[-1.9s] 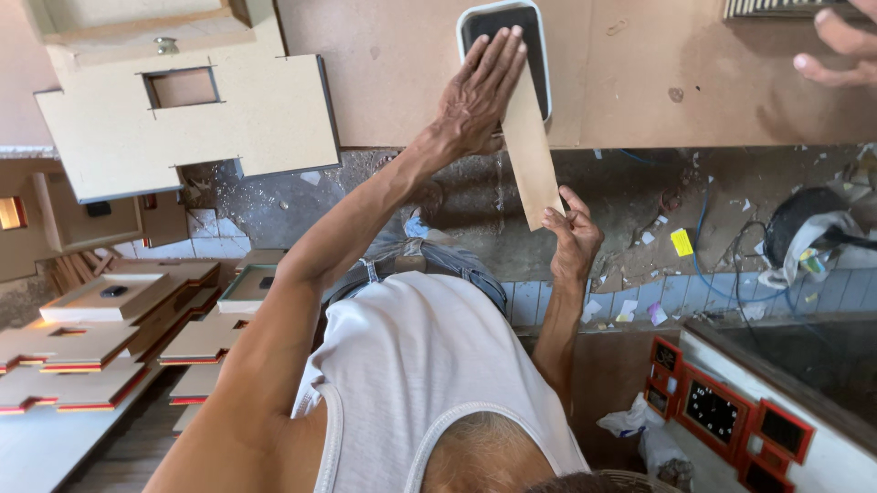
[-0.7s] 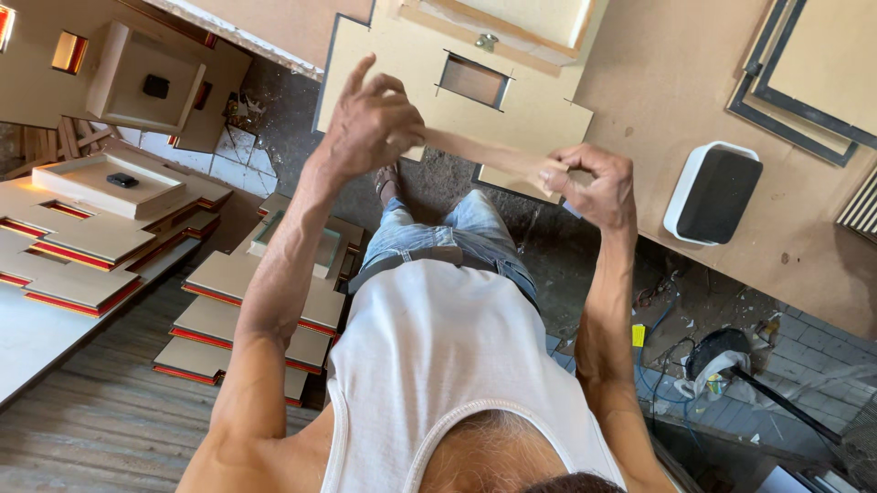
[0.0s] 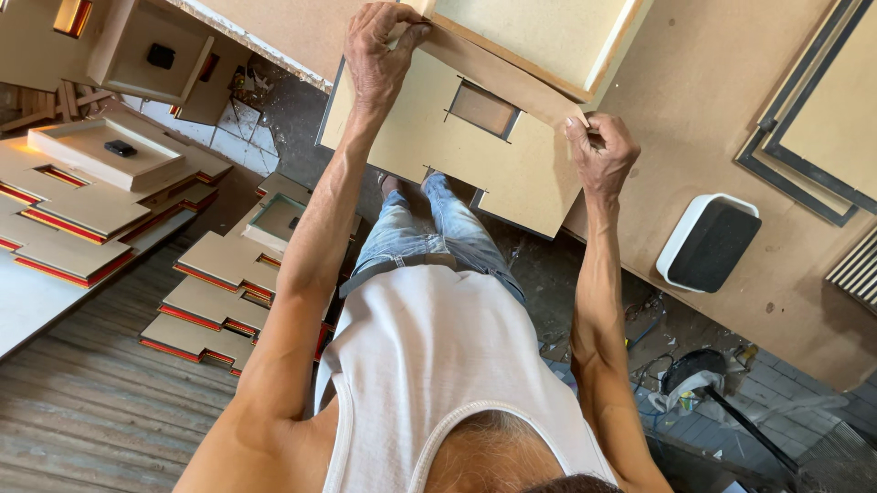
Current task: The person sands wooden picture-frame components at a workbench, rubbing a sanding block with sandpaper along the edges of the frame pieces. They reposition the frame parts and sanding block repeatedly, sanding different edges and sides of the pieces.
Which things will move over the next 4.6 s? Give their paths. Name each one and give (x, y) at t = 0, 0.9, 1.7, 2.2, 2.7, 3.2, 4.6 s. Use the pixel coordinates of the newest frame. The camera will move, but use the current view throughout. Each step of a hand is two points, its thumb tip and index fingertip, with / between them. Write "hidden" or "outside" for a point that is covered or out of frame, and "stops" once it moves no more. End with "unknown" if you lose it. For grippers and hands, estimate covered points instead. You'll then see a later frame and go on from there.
brown paper strip: (500, 74) (501, 81) (502, 79) (501, 71) (470, 41) (498, 64) (500, 76)
left hand: (430, 24)/(418, 18) (428, 27)/(418, 25) (429, 34)/(417, 26) (431, 34)/(419, 26) (437, 22)/(429, 18) (465, 46)/(479, 23) (461, 112)/(470, 71)
right hand: (569, 119)/(582, 126) (579, 116)/(588, 126) (585, 115)/(592, 124) (564, 109)/(609, 66) (477, 54)/(505, 12) (523, 86)/(545, 69) (472, 141)/(482, 93)

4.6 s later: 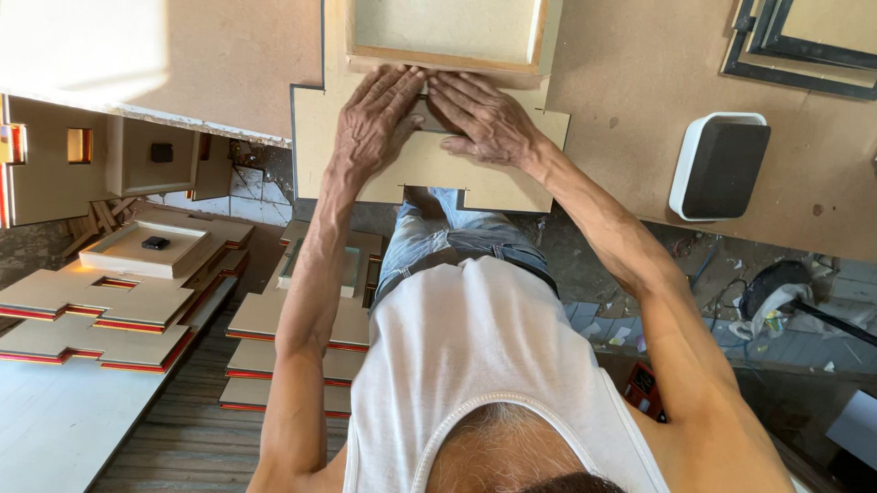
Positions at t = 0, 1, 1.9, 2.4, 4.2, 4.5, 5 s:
wooden clock frame with stepped panel: (438, 75) (438, 75) (438, 75) (438, 75) outside outside (434, 86)
brown paper strip: (445, 71) (464, 82) (307, 6) stops
left hand: (423, 117)/(418, 75) (440, 79)/(449, 40) (505, 95)/(513, 73) (498, 41)/(490, 20) unknown
right hand: (442, 141)/(436, 92) (483, 152)/(494, 109) (523, 116)/(534, 100) (491, 124)/(511, 83) (331, 139)/(357, 105) (380, 151)/(388, 99) (384, 143)/(390, 119)

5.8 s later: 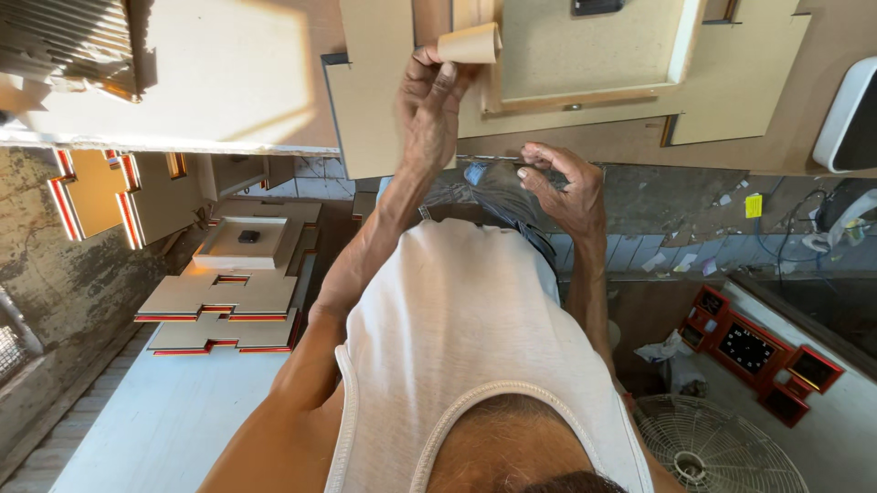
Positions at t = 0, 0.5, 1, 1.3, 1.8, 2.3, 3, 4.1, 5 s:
wooden clock frame with stepped panel: (569, 58) (569, 58) (555, 45) (562, 42) outside stops
brown paper strip: (469, 44) (384, 73) (377, 87) (414, 66) (619, 94) (727, 181) (744, 187) (824, 77) (852, 82)
left hand: (437, 73)/(435, 61) (382, 105)/(371, 98) (375, 117)/(365, 112) (401, 95)/(390, 89) (588, 103)/(580, 95) (720, 199)/(737, 161) (759, 178)/(766, 151) (773, 191)/(836, 140) (780, 178)/(868, 72)
right hand: (524, 172)/(531, 147) (504, 114)/(529, 76) (471, 79)/(486, 47) (467, 101)/(483, 70) (628, 138)/(657, 106) (721, 203)/(733, 193) (758, 193)/(766, 182) (814, 157)/(854, 152) (814, 139)/(842, 126)

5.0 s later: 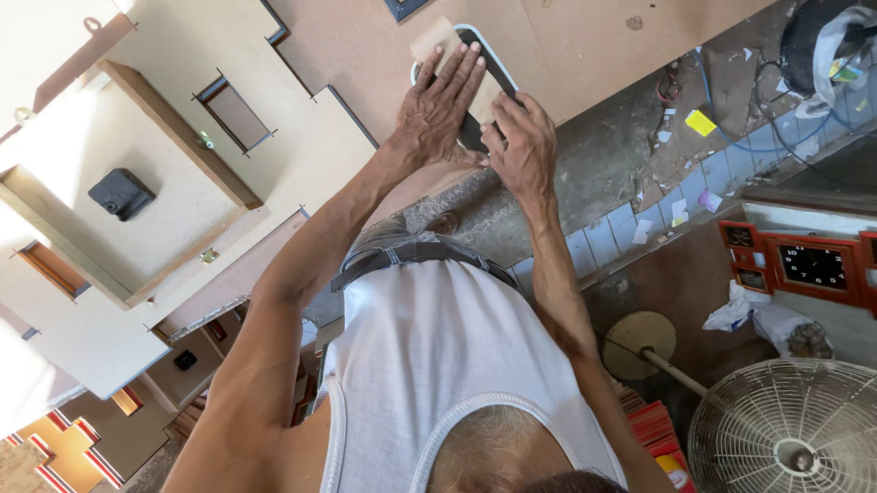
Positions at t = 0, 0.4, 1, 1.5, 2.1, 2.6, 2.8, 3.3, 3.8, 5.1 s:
brown paper strip: (463, 75) (469, 76) (464, 68) (489, 86) (502, 133) (510, 149) (520, 164) (535, 172) (538, 177) (299, 281)
left hand: (488, 172)/(476, 57) (493, 169)/(473, 59) (496, 171)/(496, 70) (505, 156)/(501, 70) (493, 154)/(514, 112) (498, 164)/(508, 106) (515, 144)/(502, 79) (511, 168)/(511, 104) (502, 166)/(511, 113) (269, 295)/(264, 295)
right hand: (484, 128)/(495, 104) (492, 117)/(505, 102) (498, 109)/(517, 110) (519, 134)/(528, 136) (540, 196)/(547, 196) (549, 213)/(555, 212) (553, 215)/(559, 212) (578, 230)/(583, 231) (589, 225)/(592, 222) (323, 261)/(327, 254)

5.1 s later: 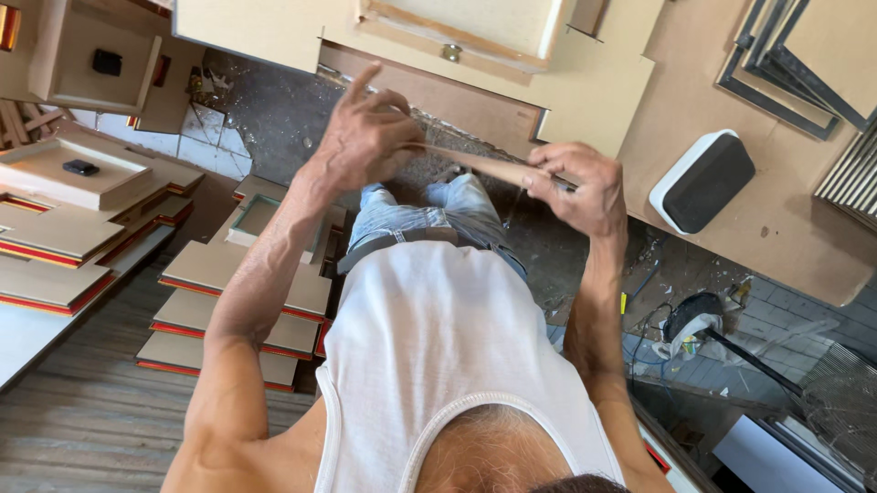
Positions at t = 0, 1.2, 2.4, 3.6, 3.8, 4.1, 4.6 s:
brown paper strip: (480, 163) (442, 47) (413, 39) (445, 51) (445, 52) (470, 62) (448, 48)
left hand: (428, 142)/(424, 137) (373, 17)/(360, 5) (379, 19)/(366, 13) (366, 44)/(380, 14) (360, 43)/(380, 9) (438, 71)/(445, 22) (388, 38)/outside
right hand: (531, 175)/(542, 173) (536, 79)/(548, 88) (453, 42)/(469, 5) (518, 88)/(521, 71) (528, 84)/(523, 66) (485, 89)/(503, 62) (494, 79)/(500, 66)

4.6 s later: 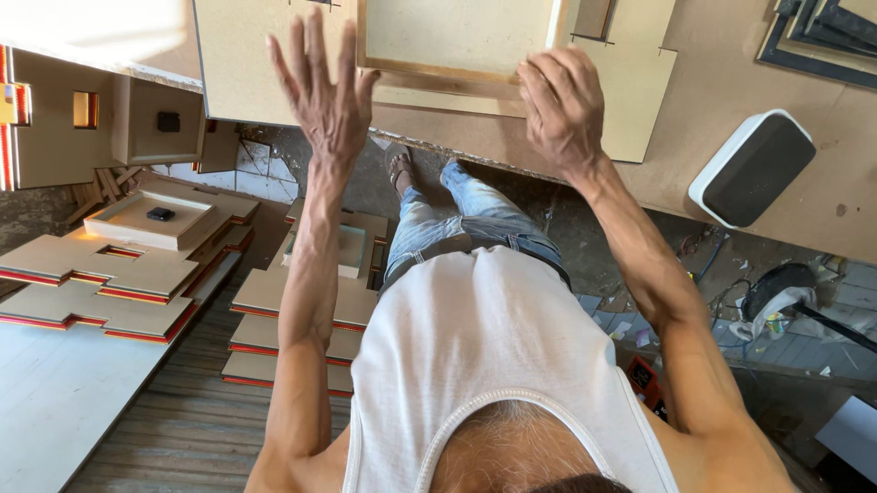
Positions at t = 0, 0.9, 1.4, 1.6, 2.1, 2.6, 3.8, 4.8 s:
wooden clock frame with stepped panel: (452, 52) (452, 52) (452, 52) (452, 52) (452, 52) (452, 52) outside outside
left hand: (396, 69)/(373, 22) (461, 151)/(445, 95) (463, 144)/(459, 102) (458, 141)/(459, 103) (505, 115)/(519, 83) (521, 83)/(521, 64) outside outside
right hand: (505, 91)/(509, 77) (463, 153)/(468, 105) (510, 156)/(516, 121) (510, 154)/(516, 120) (515, 125)/(522, 103) (551, 115)/(562, 96) (483, 147)/(536, 86) (439, 166)/(490, 101)

